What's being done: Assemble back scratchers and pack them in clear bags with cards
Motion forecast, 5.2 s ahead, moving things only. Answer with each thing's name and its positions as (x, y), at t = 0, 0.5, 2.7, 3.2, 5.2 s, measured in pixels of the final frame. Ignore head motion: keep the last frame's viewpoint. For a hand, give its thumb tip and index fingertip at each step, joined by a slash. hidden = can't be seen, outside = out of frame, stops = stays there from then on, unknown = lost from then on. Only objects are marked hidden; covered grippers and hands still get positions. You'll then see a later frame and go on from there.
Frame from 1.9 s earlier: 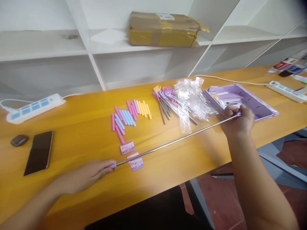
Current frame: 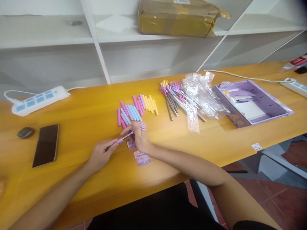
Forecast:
purple telescopic back scratcher: (125, 137) (124, 139) (170, 128) (120, 141) (202, 129)
left hand: (117, 144)/(121, 141) (119, 147)/(121, 148) (122, 151)/(116, 158) (115, 147)/(111, 156) (122, 154)/(117, 161)
right hand: (136, 118)/(123, 132) (133, 125)/(126, 138) (244, 80)/(233, 93) (129, 121)/(116, 135) outside/(279, 95)

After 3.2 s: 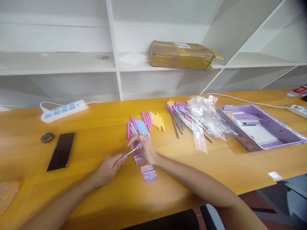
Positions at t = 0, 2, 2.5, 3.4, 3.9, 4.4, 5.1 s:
purple telescopic back scratcher: (130, 153) (210, 148) (188, 149) (132, 155) (131, 151) (129, 149) (135, 147)
clear plastic bag: (199, 135) (199, 135) (199, 135) (199, 135) (200, 137) (196, 135) (125, 139)
left hand: (125, 158)/(119, 167) (131, 166)/(125, 174) (130, 167)/(127, 173) (127, 161)/(122, 169) (126, 158)/(122, 166) (124, 156)/(125, 159) (137, 166)/(137, 168)
right hand: (141, 134)/(128, 145) outside/(281, 122) unknown

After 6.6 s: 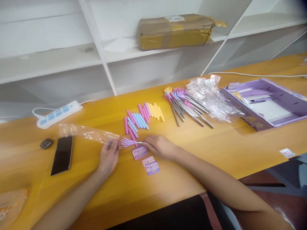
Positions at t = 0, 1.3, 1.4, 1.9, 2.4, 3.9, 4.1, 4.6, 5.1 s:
purple telescopic back scratcher: (139, 143) (133, 142) (131, 143) (124, 144) (121, 149) (117, 141) (117, 141) (116, 141) (122, 144)
clear plastic bag: (90, 134) (104, 138) (106, 138) (106, 138) (111, 140) (118, 142) (118, 141) (118, 142) (118, 138)
left hand: (116, 141)/(117, 143) (118, 142)/(117, 143) (120, 144)/(119, 144) (118, 142)/(119, 144) (132, 156)/(133, 156) (123, 144)/(125, 147) (123, 145)/(125, 147) (124, 144)/(125, 147) (132, 154)/(132, 151)
right hand: (143, 144)/(145, 147) (143, 144)/(147, 145) (142, 146)/(146, 147) (143, 152)/(144, 151) (141, 168)/(145, 159) (143, 164)/(135, 159) (142, 164)/(134, 159) (141, 166)/(135, 160) (140, 160)/(140, 158)

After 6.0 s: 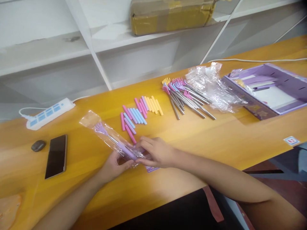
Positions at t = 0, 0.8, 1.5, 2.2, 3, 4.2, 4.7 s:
purple telescopic back scratcher: (117, 142) (118, 146) (124, 143) (125, 164) (139, 184) (143, 189) (143, 190)
clear plastic bag: (110, 136) (110, 139) (119, 137) (123, 160) (138, 182) (142, 183) (142, 183)
pink and purple printed card: (138, 147) (138, 147) (138, 147) (138, 147) (138, 147) (138, 143) (137, 138)
left hand: (134, 163)/(133, 151) (136, 163)/(137, 159) (135, 165)/(138, 154) (110, 138)/(111, 138) (118, 144)/(122, 144) (125, 149)/(125, 152) (124, 147)/(124, 145)
right hand: (136, 162)/(137, 150) (137, 168)/(143, 162) (140, 162)/(141, 165) (145, 190)/(151, 186) (140, 151)/(143, 144) (141, 146)/(143, 142) (147, 137)/(148, 138)

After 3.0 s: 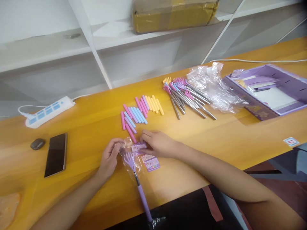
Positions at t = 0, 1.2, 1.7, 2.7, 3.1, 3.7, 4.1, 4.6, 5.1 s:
purple telescopic back scratcher: (139, 183) (143, 188) (143, 189) (144, 189) stops
clear plastic bag: (138, 181) (142, 182) (142, 183) (142, 182) (144, 183) stops
pink and purple printed card: (139, 149) (140, 142) (141, 137) (137, 140) (136, 140) (136, 140) (136, 141) (136, 144) (137, 147)
left hand: (119, 143)/(122, 143) (125, 148)/(125, 151) (125, 146)/(124, 144) (124, 147)/(128, 143) (123, 149)/(130, 138) (120, 148)/(130, 138) stops
right hand: (140, 150)/(143, 144) (141, 145)/(143, 141) (148, 137)/(148, 137) (141, 140)/(140, 139) (142, 139)/(141, 138) (141, 139)/(138, 136) (142, 140)/(136, 137) (142, 142)/(136, 139) (143, 145)/(137, 144)

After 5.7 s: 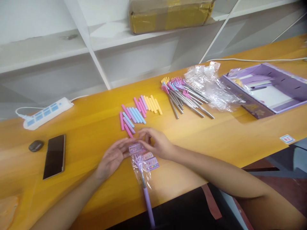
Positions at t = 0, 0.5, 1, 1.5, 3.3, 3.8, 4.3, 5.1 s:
purple telescopic back scratcher: (145, 188) (146, 189) (145, 190) (144, 191) outside (256, 90) (249, 88) (248, 90)
clear plastic bag: (144, 182) (145, 184) (144, 184) (143, 185) outside (250, 85) (245, 86) (244, 87)
pink and purple printed card: (136, 149) (135, 152) (135, 152) (136, 154) outside (233, 69) (230, 74) (234, 72)
left hand: (119, 151)/(128, 138) (124, 155)/(133, 143) (131, 154)/(131, 150) (133, 156)/(131, 155) (116, 143)/(124, 139) (121, 144)/(128, 142) (121, 145)/(128, 144) (117, 139)/(120, 128)
right hand: (140, 142)/(137, 134) (140, 150)/(136, 150) (137, 157)/(135, 153) (138, 157)/(131, 153) outside (258, 92)/(254, 92) (259, 87)/(256, 90) (193, 104)/(194, 106)

